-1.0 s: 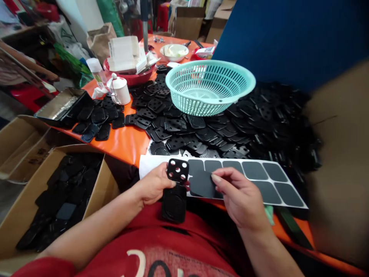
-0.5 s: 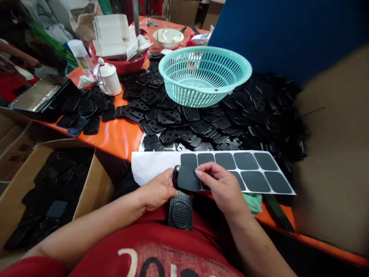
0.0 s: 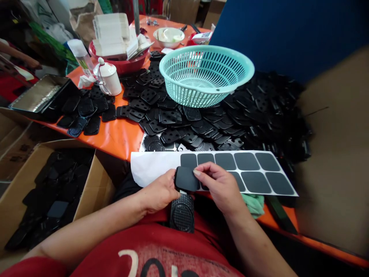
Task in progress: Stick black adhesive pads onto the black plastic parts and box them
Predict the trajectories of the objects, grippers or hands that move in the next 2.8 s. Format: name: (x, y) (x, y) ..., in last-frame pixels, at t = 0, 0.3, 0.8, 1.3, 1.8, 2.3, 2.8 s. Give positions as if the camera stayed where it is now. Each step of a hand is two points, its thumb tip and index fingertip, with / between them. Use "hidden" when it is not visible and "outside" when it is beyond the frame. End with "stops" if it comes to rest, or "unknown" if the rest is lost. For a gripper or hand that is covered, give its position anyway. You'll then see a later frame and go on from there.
black hinged plastic part: (184, 197) (184, 197) (184, 197) (185, 196) (130, 181) hidden hidden
black adhesive pad: (187, 178) (188, 179) (187, 178) (186, 178) (134, 169) hidden hidden
black adhesive pad: (189, 160) (189, 160) (189, 160) (189, 160) (189, 160) (189, 160) (193, 166)
left hand: (190, 201)/(191, 176) (190, 201)/(191, 176) (188, 200)/(189, 177) (189, 199)/(190, 174) (145, 164)/(138, 172) (155, 163)/(154, 152) (182, 161)/(182, 158)
right hand: (194, 171)/(195, 173) (194, 171)/(195, 173) (194, 171)/(194, 174) (195, 171)/(191, 176) (196, 160)/(195, 154) (200, 161)/(198, 150) (200, 165)/(201, 153)

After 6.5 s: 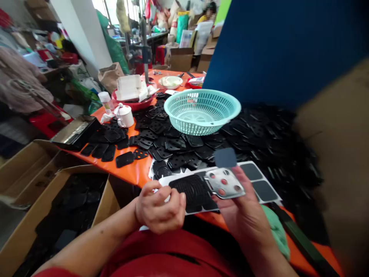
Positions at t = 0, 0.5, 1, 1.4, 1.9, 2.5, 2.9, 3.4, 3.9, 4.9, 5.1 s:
black hinged plastic part: (206, 187) (210, 204) (204, 210) (202, 218) (204, 221) stops
black adhesive pad: (225, 158) (226, 170) (217, 171) (224, 207) (212, 204) (210, 205) (209, 204) (209, 204) (208, 203) (205, 204) (205, 204)
left hand: (178, 201)/(183, 205) (196, 234)/(195, 231) (212, 206)/(206, 201) (210, 223)/(206, 205) (212, 228)/(210, 209) (211, 227)/(210, 208) (211, 227)/(209, 209) (211, 227)/(209, 209) (210, 225)/(209, 208) (209, 226)/(205, 210) (211, 227)/(206, 211)
right hand: (228, 184)/(237, 166) (229, 195)/(235, 177) (220, 195)/(226, 176) (237, 199)/(237, 198) (221, 198)/(222, 199) (219, 197)/(220, 199) (219, 198)/(220, 199) (219, 198)/(219, 199) (217, 197)/(217, 199) (216, 200)/(214, 203) (217, 199)/(215, 197)

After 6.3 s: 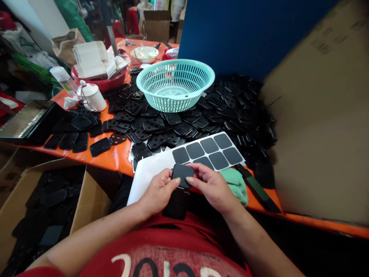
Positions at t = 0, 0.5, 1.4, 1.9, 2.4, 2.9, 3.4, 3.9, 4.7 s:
black hinged plastic part: (108, 144) (108, 144) (108, 144) (108, 144) (108, 144) (108, 144) (110, 139) (105, 139) (174, 190)
black adhesive pad: hidden hidden (167, 181) (176, 180) (173, 179) (178, 171) (192, 164) (193, 163) (180, 177)
left hand: (185, 178)/(181, 180) (179, 172)/(182, 173) (158, 187)/(151, 177) (159, 174)/(165, 164) (169, 170)/(165, 161) (163, 161)/(159, 156) (116, 137)/(113, 134) (115, 144)/(113, 140) (180, 194)/(182, 174)
right hand: (186, 177)/(183, 167) (185, 166)/(177, 165) (175, 178)/(169, 170) (179, 178)/(173, 172) (179, 176)/(170, 171) (185, 173)/(178, 175) (201, 164)/(205, 162) (202, 162)/(205, 160) (185, 168)/(189, 169)

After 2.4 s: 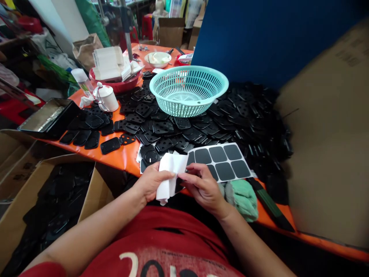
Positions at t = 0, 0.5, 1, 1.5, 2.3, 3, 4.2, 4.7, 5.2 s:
white backing sheet of black pads: (200, 169) (198, 166) (195, 163) stops
black hinged plastic part: (118, 143) (118, 143) (120, 138) (117, 138) (181, 195) stops
black adhesive pad: (180, 183) (187, 176) (200, 170) (202, 170) (188, 182) (184, 180) stops
left hand: (177, 174)/(173, 165) (171, 165)/(167, 159) (126, 137)/(123, 134) (127, 144)/(124, 140) (188, 200)/(190, 179) stops
right hand: (186, 181)/(178, 175) (193, 179)/(186, 180) (210, 171)/(215, 169) (212, 169)/(215, 168) (194, 174)/(197, 175) (190, 173)/(194, 174) (188, 174)/(191, 174) stops

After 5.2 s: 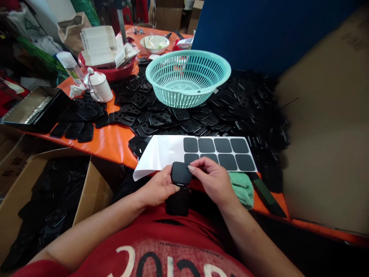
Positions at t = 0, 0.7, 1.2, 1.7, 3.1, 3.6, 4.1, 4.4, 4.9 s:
black hinged plastic part: (180, 188) (180, 187) (187, 186) (191, 193) (186, 189) stops
black adhesive pad: (182, 173) (182, 173) (184, 182) (188, 188) (190, 174) stops
left hand: (187, 190)/(187, 170) (189, 188)/(188, 171) (192, 197)/(194, 181) (192, 198)/(195, 186) (189, 188)/(190, 176) (188, 188)/(188, 178) (188, 190)/(190, 179) stops
right hand: (188, 165)/(191, 167) (191, 168)/(191, 171) (192, 195)/(182, 196) (198, 203)/(189, 204) (199, 167)/(201, 168) (198, 169)/(200, 169) stops

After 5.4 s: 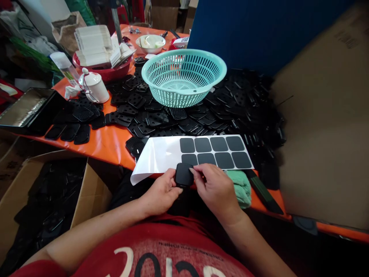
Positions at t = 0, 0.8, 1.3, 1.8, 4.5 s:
white backing sheet of black pads: (191, 155) (191, 155) (193, 157) (190, 164) (194, 165)
black hinged plastic part: (182, 189) (100, 182) hidden hidden hidden
black adhesive pad: (184, 174) (102, 170) hidden hidden hidden
black adhesive pad: (189, 158) (189, 158) (188, 161) (190, 176) (210, 159)
left hand: (188, 192)/(185, 180) (114, 177)/(105, 183) (170, 208)/(169, 187) (174, 166)/(168, 147) (62, 98)/(58, 94)
right hand: (194, 170)/(192, 173) (190, 174)/(188, 164) (189, 170)/(183, 168) (191, 175)/(184, 165) (212, 159)/(217, 154)

